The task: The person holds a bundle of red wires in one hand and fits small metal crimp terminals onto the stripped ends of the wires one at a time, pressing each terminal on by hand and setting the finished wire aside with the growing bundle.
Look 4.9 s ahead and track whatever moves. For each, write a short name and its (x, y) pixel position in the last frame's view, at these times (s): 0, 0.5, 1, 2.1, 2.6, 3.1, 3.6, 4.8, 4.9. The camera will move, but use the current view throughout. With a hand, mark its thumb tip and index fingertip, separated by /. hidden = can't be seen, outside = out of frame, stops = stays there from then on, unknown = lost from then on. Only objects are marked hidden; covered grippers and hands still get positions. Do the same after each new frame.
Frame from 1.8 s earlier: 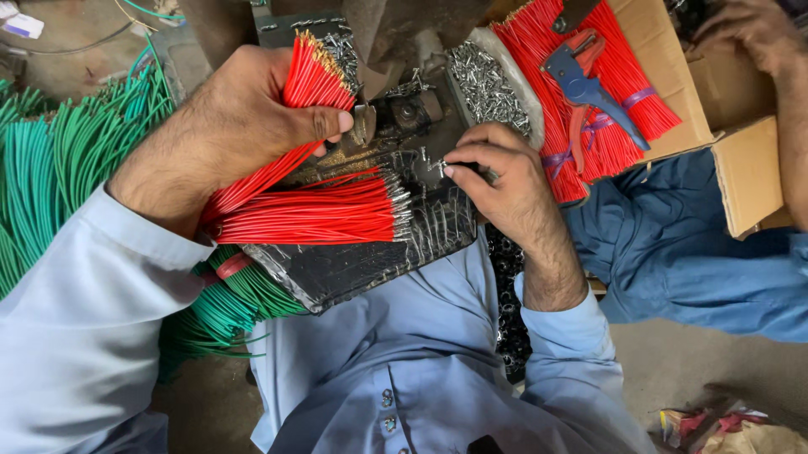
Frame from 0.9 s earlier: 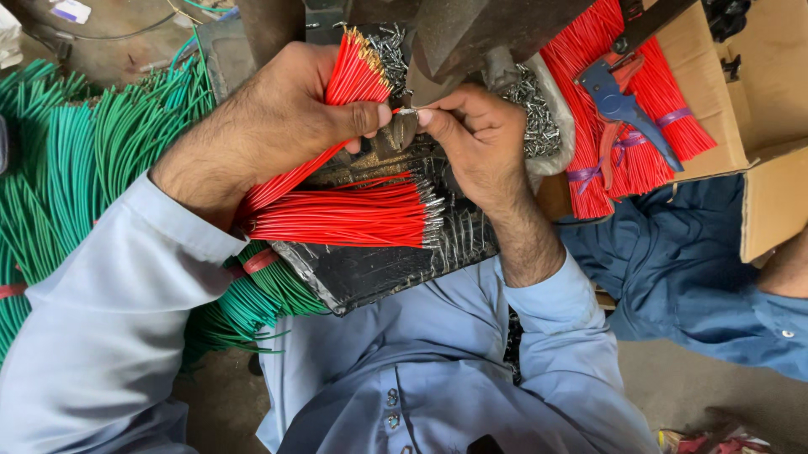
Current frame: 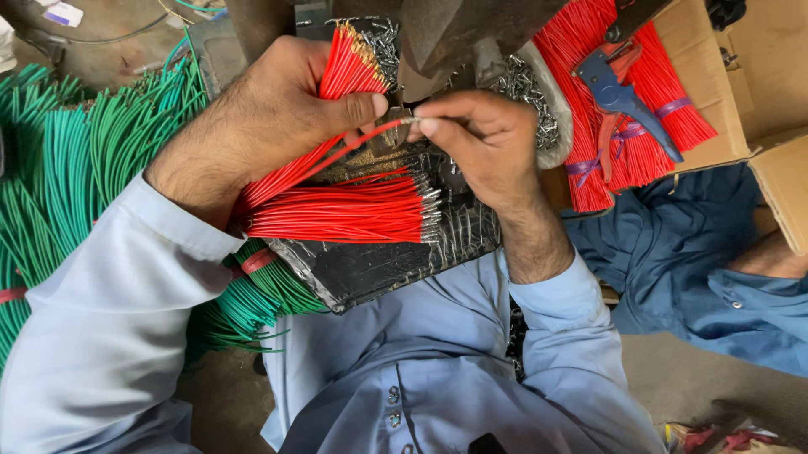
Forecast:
small metal crimp terminal: (410, 120) (419, 139) (419, 139) hidden hidden hidden hidden hidden hidden
right hand: (427, 122)/(425, 110) (461, 154)/(461, 144) (435, 107)/(432, 97) (456, 167)/(465, 154) (434, 105)/(436, 99) (422, 107)/(420, 105) (469, 169)/(473, 150) (416, 108)/(414, 102) (420, 116)/(415, 106)

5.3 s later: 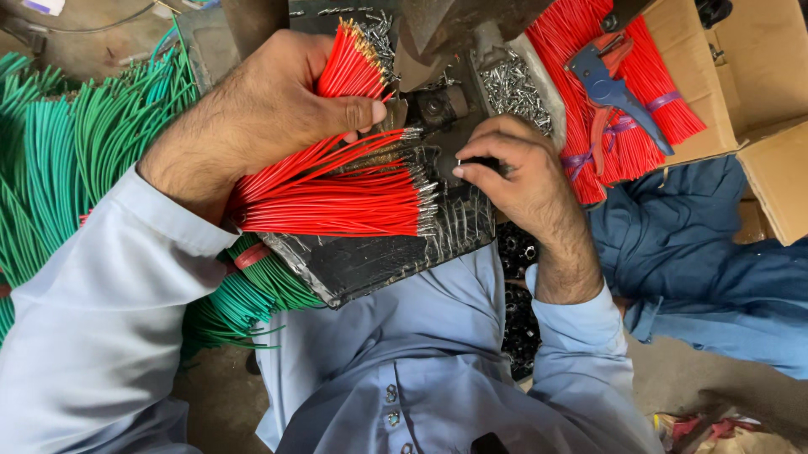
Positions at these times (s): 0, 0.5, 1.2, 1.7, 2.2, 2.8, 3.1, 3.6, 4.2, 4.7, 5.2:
bundle of red wires with stripped ends: (348, 76) (347, 72) (342, 71) (345, 72) (347, 73) (346, 83) (345, 81) (342, 75) (333, 69) (343, 78) (346, 73)
small metal crimp terminal: (458, 163) (412, 94) (412, 130) hidden hidden hidden hidden hidden hidden hidden hidden
left hand: (380, 112)/(375, 106) (375, 104)/(377, 104) (373, 103)/(368, 107) (380, 104)/(378, 104) (378, 106)/(383, 102) (381, 120)/(376, 111) (382, 117)/(378, 111) (373, 104)/(366, 115) (367, 97)/(355, 99) (374, 116)/(372, 109) (375, 107)/(377, 106)
right hand: (461, 167)/(466, 153) (430, 98)/(432, 82) (434, 128)/(425, 120) (444, 145)/(446, 139) (415, 101)/(416, 97) (453, 112)/(447, 103) (501, 122)/(495, 91) (505, 102)/(501, 92) (456, 174)/(452, 163) (466, 120)/(465, 113) (414, 104)/(413, 98)

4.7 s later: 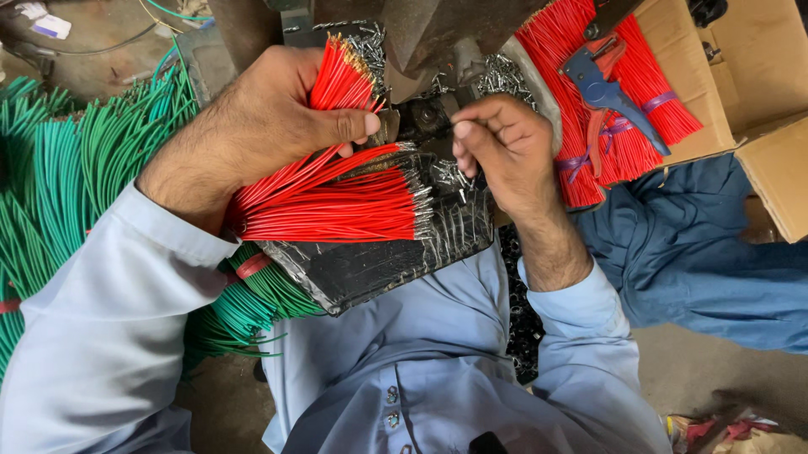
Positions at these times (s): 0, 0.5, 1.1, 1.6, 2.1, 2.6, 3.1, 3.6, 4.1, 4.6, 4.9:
right hand: (463, 126)/(463, 119) (412, 111)/(411, 105) (436, 137)/(430, 127) (461, 184)/(463, 176) (449, 113)/(447, 101) (413, 114)/(411, 108) (409, 111)/(408, 105) (412, 116)/(408, 107) (459, 159)/(466, 149) (420, 106)/(418, 98) (412, 110)/(411, 106)

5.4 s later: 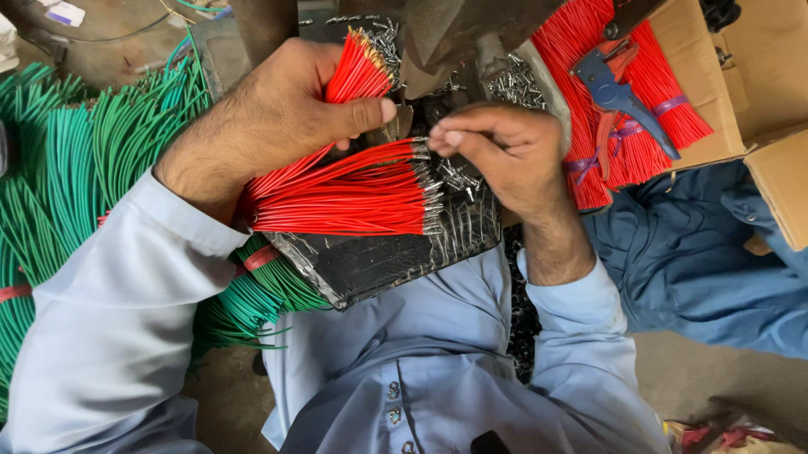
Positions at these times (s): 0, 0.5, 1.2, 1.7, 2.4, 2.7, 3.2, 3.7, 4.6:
small metal crimp terminal: hidden (457, 120) (405, 106) (411, 122) hidden hidden hidden hidden hidden
right hand: (449, 135)/(441, 127) (469, 123)/(463, 117) (419, 106)/(415, 103) (427, 124)/(420, 115) (464, 138)/(464, 126) (440, 107)/(443, 93) (422, 106)/(420, 103) (450, 170)/(445, 157) (424, 105)/(423, 101)

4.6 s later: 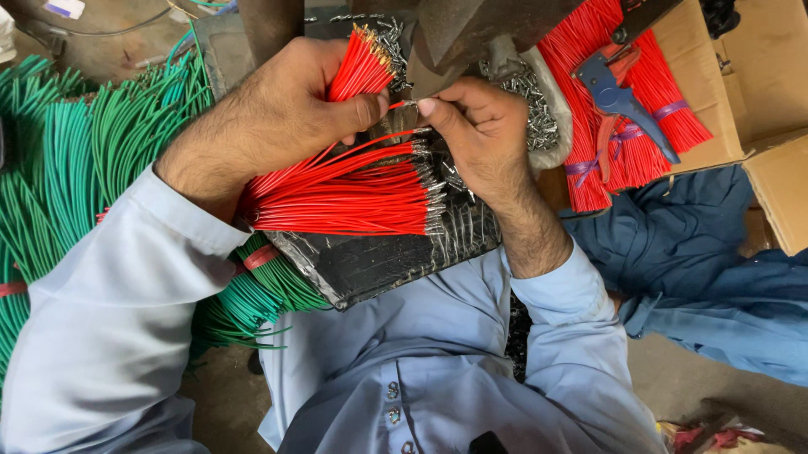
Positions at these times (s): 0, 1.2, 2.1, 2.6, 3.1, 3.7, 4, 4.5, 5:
bundle of red wires with stripped ends: (357, 77) (359, 79) (354, 76) (361, 78) (360, 80) (356, 78) (363, 94) (359, 85) (362, 79)
left hand: (385, 109)/(388, 104) (395, 114)/(390, 110) (377, 111)/(381, 110) (393, 111)/(384, 111) (385, 115)/(386, 109) (381, 110)/(383, 108) (389, 131)/(382, 116) (388, 117)/(384, 108) (389, 110)/(385, 109)
right hand: (425, 105)/(425, 101) (468, 139)/(474, 131) (420, 107)/(422, 105) (458, 172)/(455, 155) (447, 112)/(446, 100) (421, 106)/(423, 104) (449, 148)/(444, 138) (468, 161)/(467, 153) (444, 111)/(442, 97)

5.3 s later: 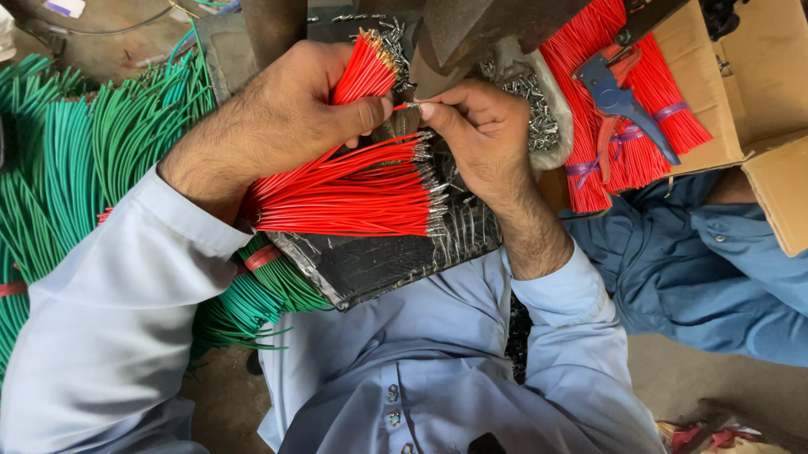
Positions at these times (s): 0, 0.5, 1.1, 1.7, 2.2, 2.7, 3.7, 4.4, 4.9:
right hand: (427, 108)/(425, 101) (427, 120)/(421, 111) (470, 157)/(469, 145) (478, 123)/(477, 112) (481, 144)/(483, 129) (501, 134)/(499, 128) (435, 101)/(432, 98) (423, 107)/(423, 104) (425, 104)/(421, 98)

